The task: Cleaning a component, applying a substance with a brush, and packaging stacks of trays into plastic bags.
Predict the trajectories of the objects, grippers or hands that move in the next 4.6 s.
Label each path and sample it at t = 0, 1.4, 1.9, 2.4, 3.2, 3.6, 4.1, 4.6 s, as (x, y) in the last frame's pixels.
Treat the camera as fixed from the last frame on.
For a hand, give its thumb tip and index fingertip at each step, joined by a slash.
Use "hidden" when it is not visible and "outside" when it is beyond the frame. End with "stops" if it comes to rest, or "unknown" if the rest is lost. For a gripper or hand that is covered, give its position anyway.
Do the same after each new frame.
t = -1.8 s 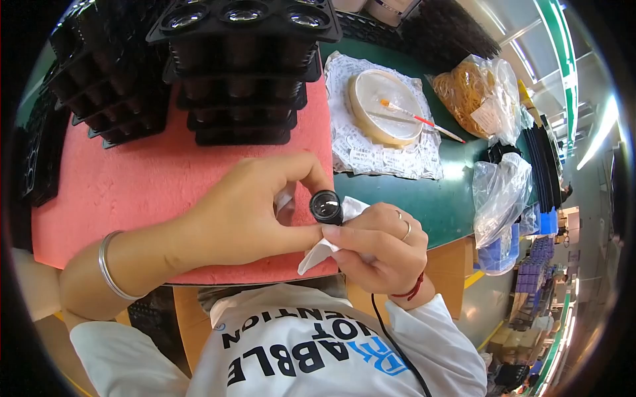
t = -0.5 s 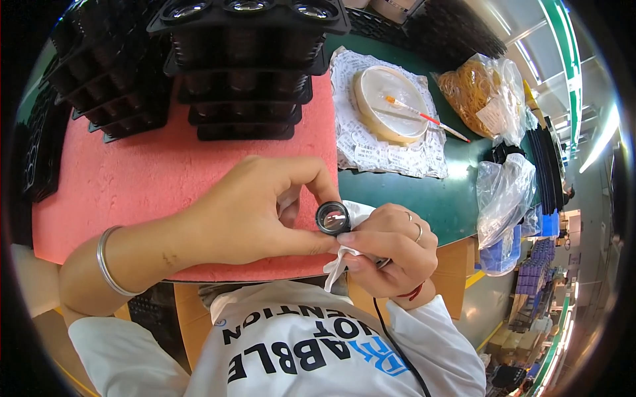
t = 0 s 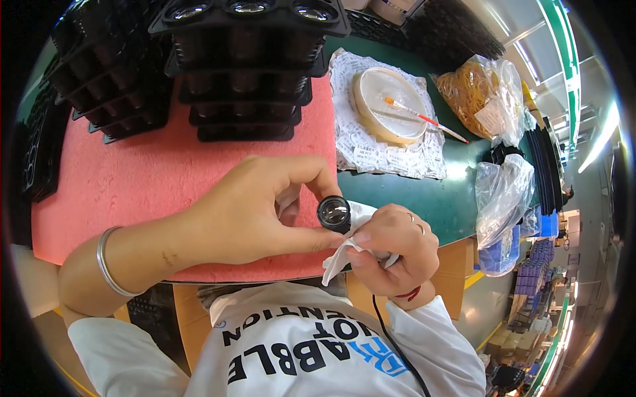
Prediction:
white wiping cloth: (344, 248) (341, 250) (336, 250) (335, 251) (334, 252) (335, 254) (352, 238) (343, 240)
left hand: (330, 242)/(332, 213) (326, 243)/(332, 215) (318, 243)/(330, 212) (318, 241)/(329, 211) (315, 242)/(328, 213) (322, 244)/(330, 214) (331, 243)/(332, 215) (321, 234)/(341, 208)
right hand: (343, 244)/(355, 239) (335, 247)/(348, 241) (329, 247)/(341, 242) (327, 246)/(338, 244) (329, 249)/(339, 245) (332, 250)/(342, 247) (350, 241)/(363, 236) (345, 239)/(351, 236)

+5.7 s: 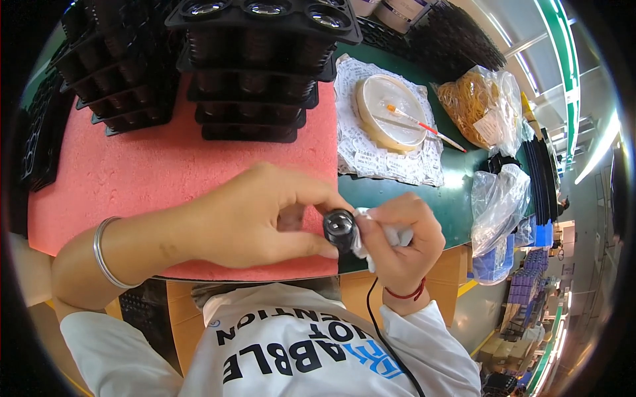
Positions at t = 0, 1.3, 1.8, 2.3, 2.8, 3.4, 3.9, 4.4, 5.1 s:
black cylindrical lens component: (340, 228) (340, 210) (332, 199) (322, 209) (322, 206) (333, 225) (43, 81) (83, 30) hidden
white wiping cloth: (366, 236) (358, 234) (362, 244) (469, 207) (472, 185) (458, 191) stops
thin red-and-white brush: (426, 127) (426, 127) (426, 127) (426, 127) (426, 127) (426, 127) (415, 126) (417, 126) (476, 81)
small crumpled white tissue: hidden (293, 202) (284, 193) (284, 194) (280, 197) hidden hidden hidden hidden
left hand: (325, 250)/(344, 222) (340, 244)/(336, 216) (323, 232)/(323, 202) (321, 234)/(326, 206) (320, 229)/(331, 202) (330, 251)/(333, 218) unknown
right hand: (357, 219)/(373, 217) (352, 227)/(364, 220) (364, 245)/(376, 248) (486, 195)/(491, 194) (490, 161)/(494, 161) (455, 124)/(452, 114) (445, 136)/(442, 128) (442, 142)/(441, 135) (462, 104)/(467, 91)

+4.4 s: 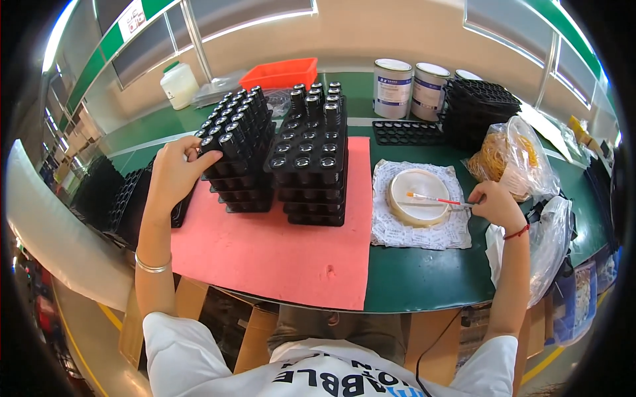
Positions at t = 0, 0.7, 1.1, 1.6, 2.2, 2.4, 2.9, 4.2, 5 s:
black cylindrical lens component: (297, 101) (297, 99) (297, 98) (325, 189) (346, 258) (350, 250) (349, 249) (356, 233) (354, 232)
thin red-and-white brush: (446, 201) (473, 145) (480, 164) (487, 177) (446, 200) (452, 191) (464, 180) (422, 212) (418, 218)
small crumpled white tissue: hidden hidden hidden hidden (318, 252) (319, 247) (320, 245) (322, 241) (322, 238)
left hand: (215, 155)/(195, 153) (292, 110)/(269, 101) (301, 107)/(280, 108) (317, 188)/(326, 167) (334, 271)/(346, 251) (336, 266)/(349, 244) (345, 264)/(348, 248) (348, 245)/(353, 236) (351, 248)/(350, 235)
right hand: (475, 209)/(474, 203) (476, 169)/(477, 156) (480, 172)/(471, 158) (494, 171)/(491, 167) (471, 209)/(471, 210) (505, 179)/(493, 188) (511, 163)/(499, 167) (485, 192)/(472, 194) (485, 196)/(474, 201)

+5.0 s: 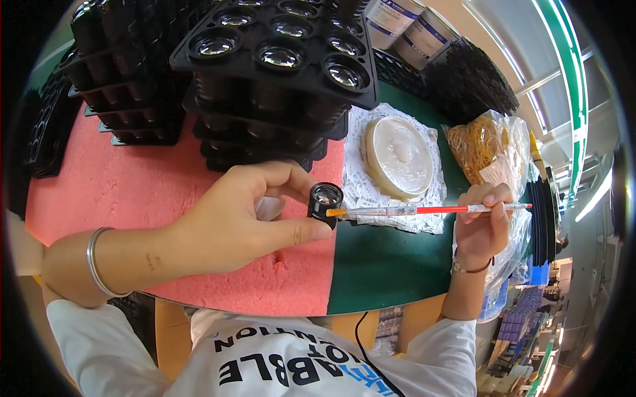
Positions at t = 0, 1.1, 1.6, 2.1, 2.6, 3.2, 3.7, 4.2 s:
black cylindrical lens component: (325, 204) (46, 71) (76, 38) (75, 47) (75, 47) (75, 47) hidden hidden
thin red-and-white brush: (432, 209) (462, 176) (456, 168) (456, 166) (455, 162) (451, 156) (449, 150) (444, 148)
black perforated tray lid: (44, 124) (44, 124) (44, 124) (44, 124) (51, 90) hidden outside outside
right hand: (502, 204)/(487, 202) (514, 181)/(506, 180) (512, 175)/(503, 172) (514, 176)/(504, 172) (510, 172)/(499, 167) (509, 170)/(498, 164) (511, 167)/(498, 161) (505, 164)/(492, 157)

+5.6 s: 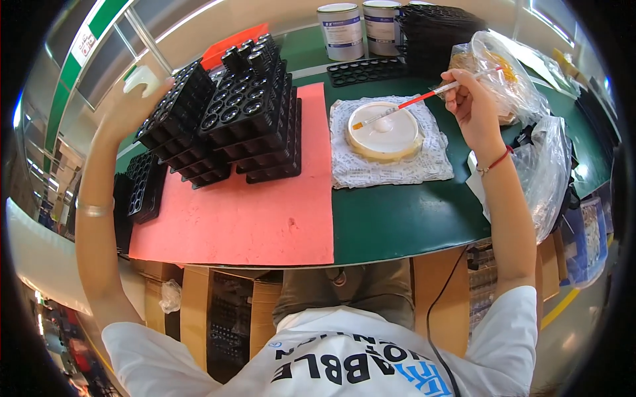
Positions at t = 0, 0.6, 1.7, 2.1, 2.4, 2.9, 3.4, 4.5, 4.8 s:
thin red-and-white brush: (427, 95) (432, 105) (445, 117) (445, 129) (433, 145) stops
clear plastic bag: (542, 174) (542, 174) (542, 174) (542, 174) (542, 174) (542, 174) (525, 152) (521, 147) (517, 152)
small crumpled white tissue: hidden hidden hidden (208, 243) (208, 241) (209, 232) (207, 240) (187, 235) (193, 234)
left hand: (168, 84)/(141, 91) (223, 227)/(220, 212) (217, 229)/(218, 222) (219, 231)/(219, 224) (218, 228)/(219, 222) (218, 221)/(219, 217) (215, 226)/(217, 221) (219, 228)/(220, 222) (222, 229)/(223, 224)
right hand: (457, 72)/(444, 77) (463, 74)/(457, 86) (477, 73)/(471, 83) (515, 78)/(525, 77) (523, 80)/(529, 77) (491, 80)/(491, 76) (539, 78)/(547, 72) (553, 106)/(559, 97) (512, 84)/(514, 75)

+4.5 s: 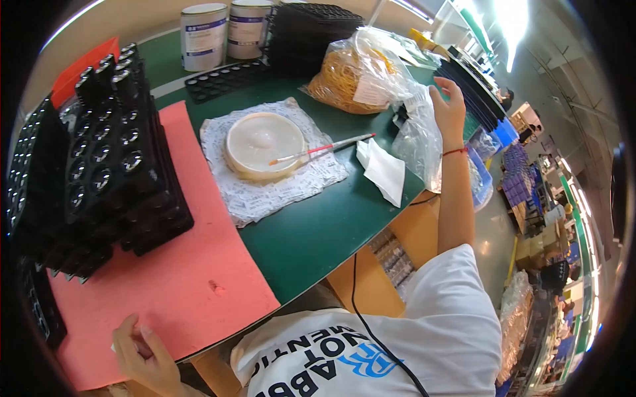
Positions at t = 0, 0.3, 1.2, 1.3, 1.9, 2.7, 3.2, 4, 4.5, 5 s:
clear plastic bag: (420, 137) (403, 170) stops
small bunch of yellow rubber bands: hidden (387, 63) (410, 60) (368, 132) (246, 277) (247, 278) (246, 279) (244, 275) (234, 279) (235, 282)
small crumpled white tissue: (114, 347) (117, 342) (119, 343) (119, 343) (186, 296) (183, 306) (184, 305) (181, 306) (177, 310) (184, 309)
left hand: (137, 322)/(133, 313) (140, 321)/(137, 313) (145, 323)/(141, 318) (144, 321)/(139, 316) (248, 295)/(225, 280) (229, 298)/(225, 292) (231, 296)/(225, 289) (230, 293)/(225, 288) (215, 292)/(211, 288) (226, 297)/(220, 293)
right hand: (434, 90)/(440, 82) (390, 74)/(392, 65) (422, 64)/(410, 60) (381, 127)/(371, 119) (267, 270)/(250, 260) (273, 282)/(262, 275) (269, 287)/(258, 280) (271, 277)/(263, 273) (270, 280)/(268, 271) (261, 294)/(244, 271)

